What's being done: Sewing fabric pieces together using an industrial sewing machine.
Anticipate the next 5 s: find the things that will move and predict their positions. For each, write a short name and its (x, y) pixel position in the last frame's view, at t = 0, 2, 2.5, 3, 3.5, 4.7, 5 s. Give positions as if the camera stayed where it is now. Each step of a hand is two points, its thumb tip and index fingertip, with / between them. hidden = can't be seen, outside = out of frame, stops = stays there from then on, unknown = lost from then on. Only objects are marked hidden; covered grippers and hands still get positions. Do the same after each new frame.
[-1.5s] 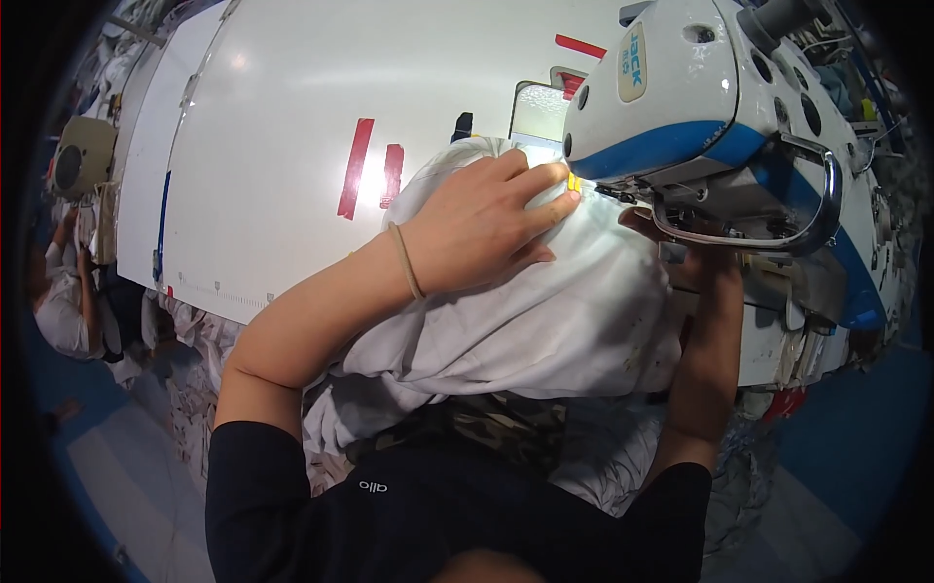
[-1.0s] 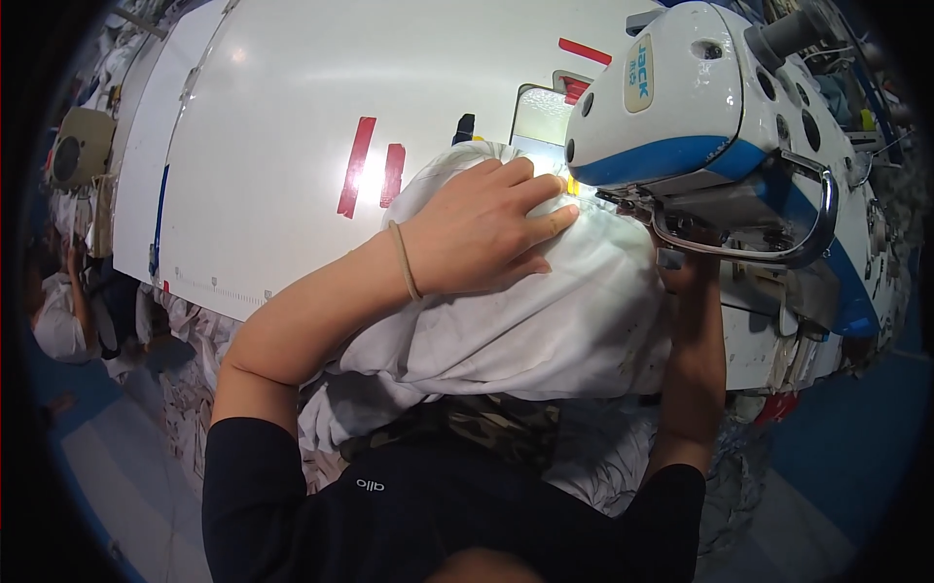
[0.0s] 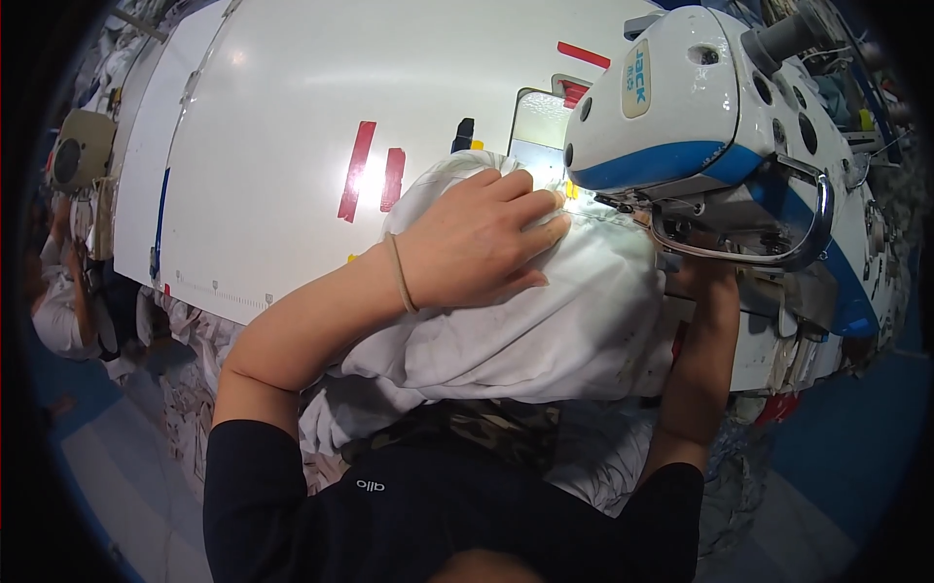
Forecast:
large white fabric with floral trim: (522, 310) (534, 306) (497, 314) (527, 291) (480, 335) (335, 194) (323, 207)
left hand: (532, 280)/(564, 223) (558, 260)/(592, 208) (539, 260)/(567, 221) (555, 242)/(590, 202) (478, 277)/(501, 240) outside (374, 186)/(433, 159)
right hand: (680, 249)/(685, 235) (685, 99)/(713, 72) (652, 183)/(666, 150) (658, 198)/(661, 206) (615, 189)/(612, 173) (512, 331)/(508, 305) (504, 330)/(496, 310)

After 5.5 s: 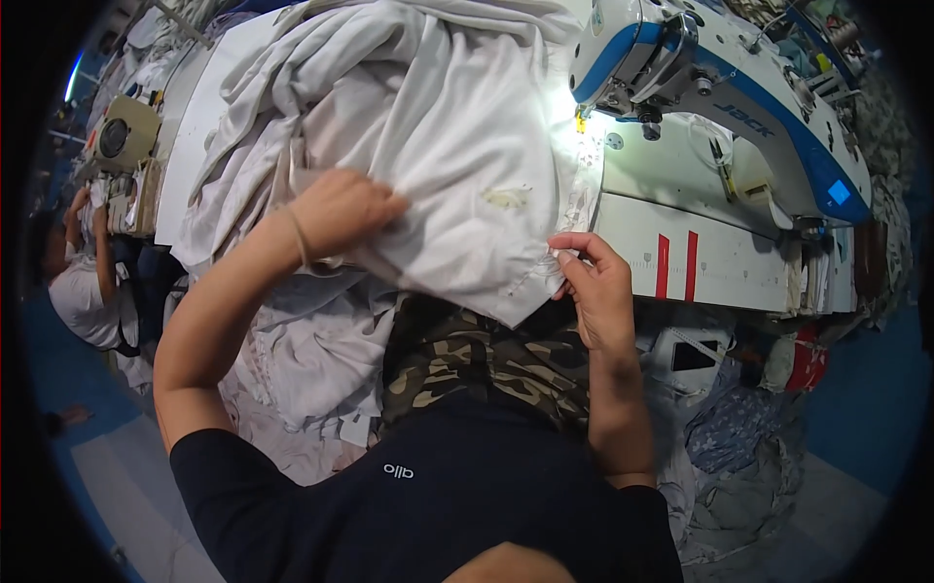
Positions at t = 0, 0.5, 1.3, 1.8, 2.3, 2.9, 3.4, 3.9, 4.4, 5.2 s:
large white fabric with floral trim: (394, 168) (386, 198) (384, 234) (392, 245) (391, 243) (396, 212) (406, 196) (411, 194) (403, 176) (409, 166)
left hand: (372, 223)/(385, 211) (519, 149)/(530, 115) (484, 376)/(488, 358) (529, 358)/(537, 351) (530, 360)/(540, 357) (523, 221)/(534, 178) (547, 228)/(568, 188) (553, 217)/(572, 176) (545, 230)/(570, 190) (548, 228)/(574, 190)
right hand: (559, 254)/(552, 240) (529, 310)/(528, 296) (543, 354)/(545, 349) (556, 353)/(561, 358) (567, 350)/(562, 350) (560, 377)/(553, 372) (545, 379)/(545, 374) (554, 371)/(557, 367) (568, 367)/(563, 358) (596, 338)/(591, 333)

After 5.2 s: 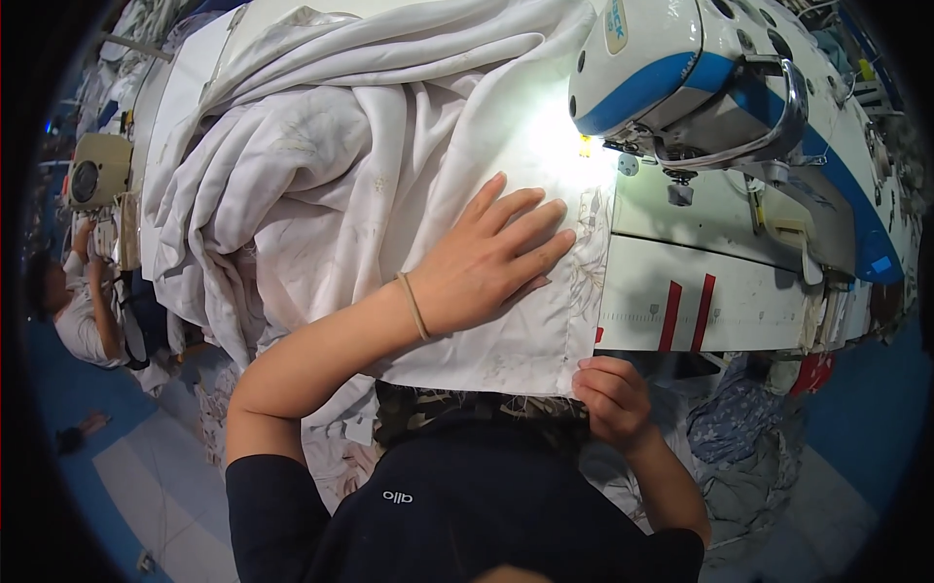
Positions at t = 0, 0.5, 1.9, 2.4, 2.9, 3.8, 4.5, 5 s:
large white fabric with floral trim: (379, 211) (378, 202) (375, 191) (374, 180) (368, 165) (366, 147) stops
left hand: (539, 280)/(571, 239) (548, 259)/(580, 216) (545, 234)/(573, 190) (530, 287)/(566, 240) (539, 246)/(570, 197) (547, 246)/(580, 194) (544, 217)/(577, 181) (548, 206)/(578, 165)
right hand: (587, 391)/(580, 390) (602, 376)/(594, 373) (595, 332)/(588, 328) (600, 323)/(592, 320) (610, 281)/(599, 276) (619, 222)/(614, 217) (622, 197)/(616, 185) (637, 190)/(628, 175)

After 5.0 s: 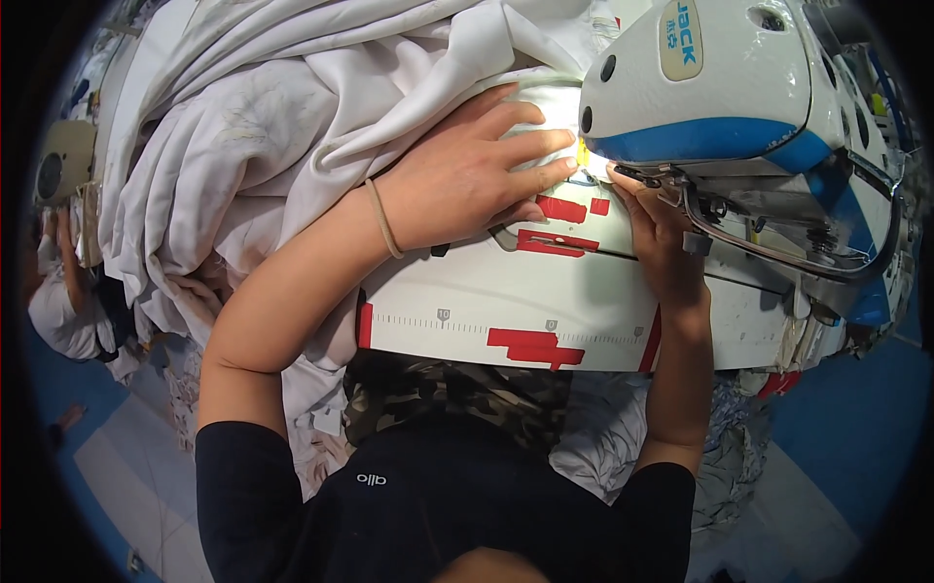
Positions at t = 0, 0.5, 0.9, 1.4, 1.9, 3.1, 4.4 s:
large white fabric with floral trim: (321, 131) (305, 139) (308, 190) (322, 276) (359, 309) (395, 297) (416, 280)
left hand: (530, 214)/(569, 172) (528, 210)/(565, 169) (325, 100)/(315, 58) (269, 243)/(256, 200) (277, 182)/(269, 138) (317, 90)/(299, 58) (540, 205)/(577, 165)
right hand: (628, 198)/(620, 181) (624, 192)/(616, 175) (629, 201)/(621, 189) (429, 388)/(428, 348) (476, 428)/(481, 352) (531, 409)/(544, 377) (655, 318)/(655, 305)

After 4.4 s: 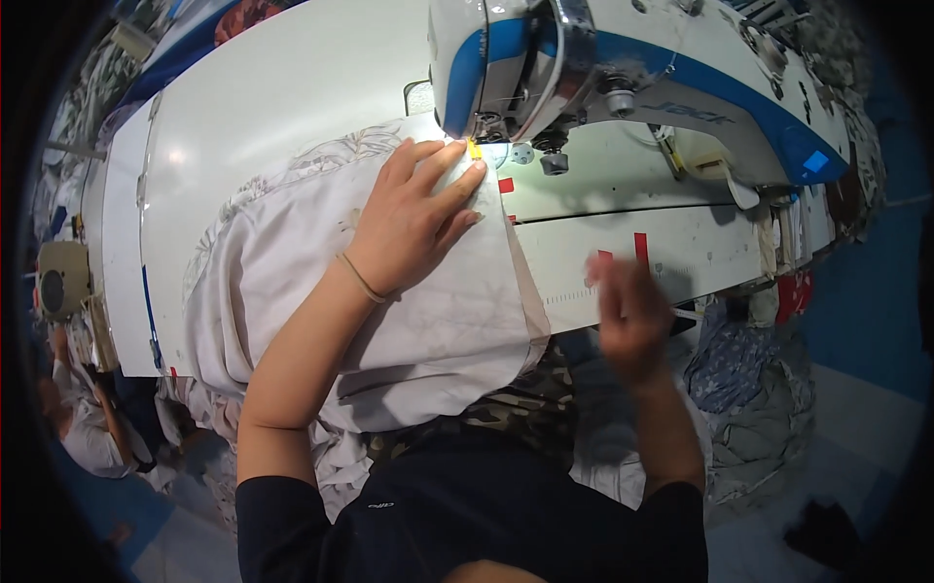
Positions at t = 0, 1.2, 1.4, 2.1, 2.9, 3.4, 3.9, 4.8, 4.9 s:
large white fabric with floral trim: (387, 306) (367, 304) (362, 303) (381, 287) (368, 291) (363, 302) (371, 305) (369, 348) (358, 346)
left hand: (471, 216)/(486, 171) (378, 190)/(381, 179) (471, 223)/(473, 179) (466, 232)/(478, 172) (480, 247)/(484, 179) (479, 251)/(479, 183) (492, 257)/(494, 188) (493, 252)/(494, 199) (462, 226)/(466, 186)
right hand: (608, 277)/(601, 264) (533, 190)/(524, 163) (586, 148)/(550, 136) (600, 132)/(612, 119) (650, 141)/(653, 122) (600, 181)/(601, 161) (578, 173)/(583, 147) (621, 205)/(616, 202) (614, 271)/(599, 270)

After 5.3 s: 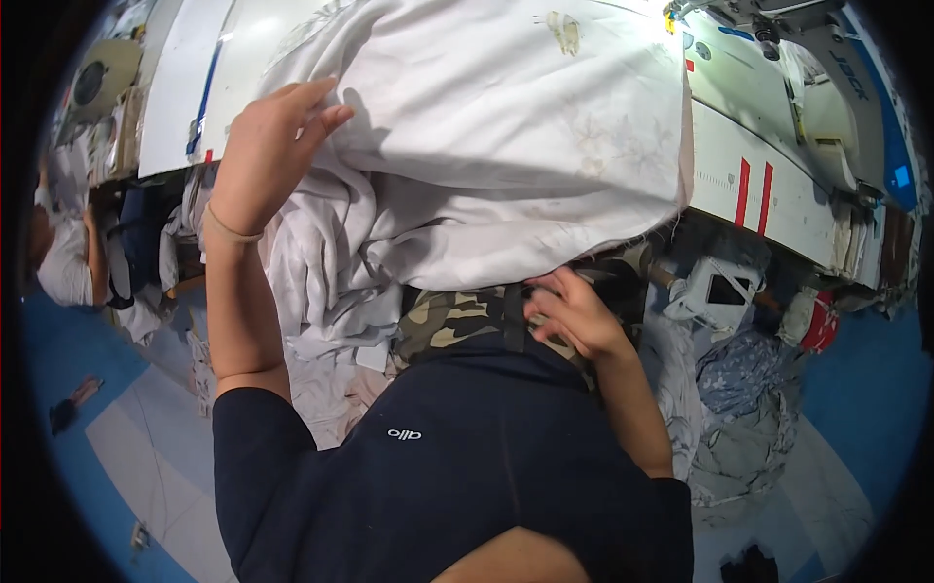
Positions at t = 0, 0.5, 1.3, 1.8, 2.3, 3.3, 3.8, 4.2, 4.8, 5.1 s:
large white fabric with floral trim: (460, 160) (490, 182) (459, 158) (452, 183) (462, 193) (499, 106) (514, 67) (513, 58) (478, 87) (460, 125)
left hand: (352, 109)/(341, 86) (381, 1)/(354, 13) (509, 289)/(536, 249) (529, 345)/(544, 334) (591, 365)/(599, 355) (451, 51)/(445, 44) outside outside outside (323, 105)/(307, 86)
right hand: (532, 289)/(525, 270) (748, 336)/(781, 306) (566, 284)/(558, 273) (578, 328)/(560, 329) (588, 340)/(583, 330) (623, 299)/(620, 296) (661, 224)/(660, 215) (675, 159)/(667, 145) (718, 221)/(714, 207) (609, 298)/(621, 288)

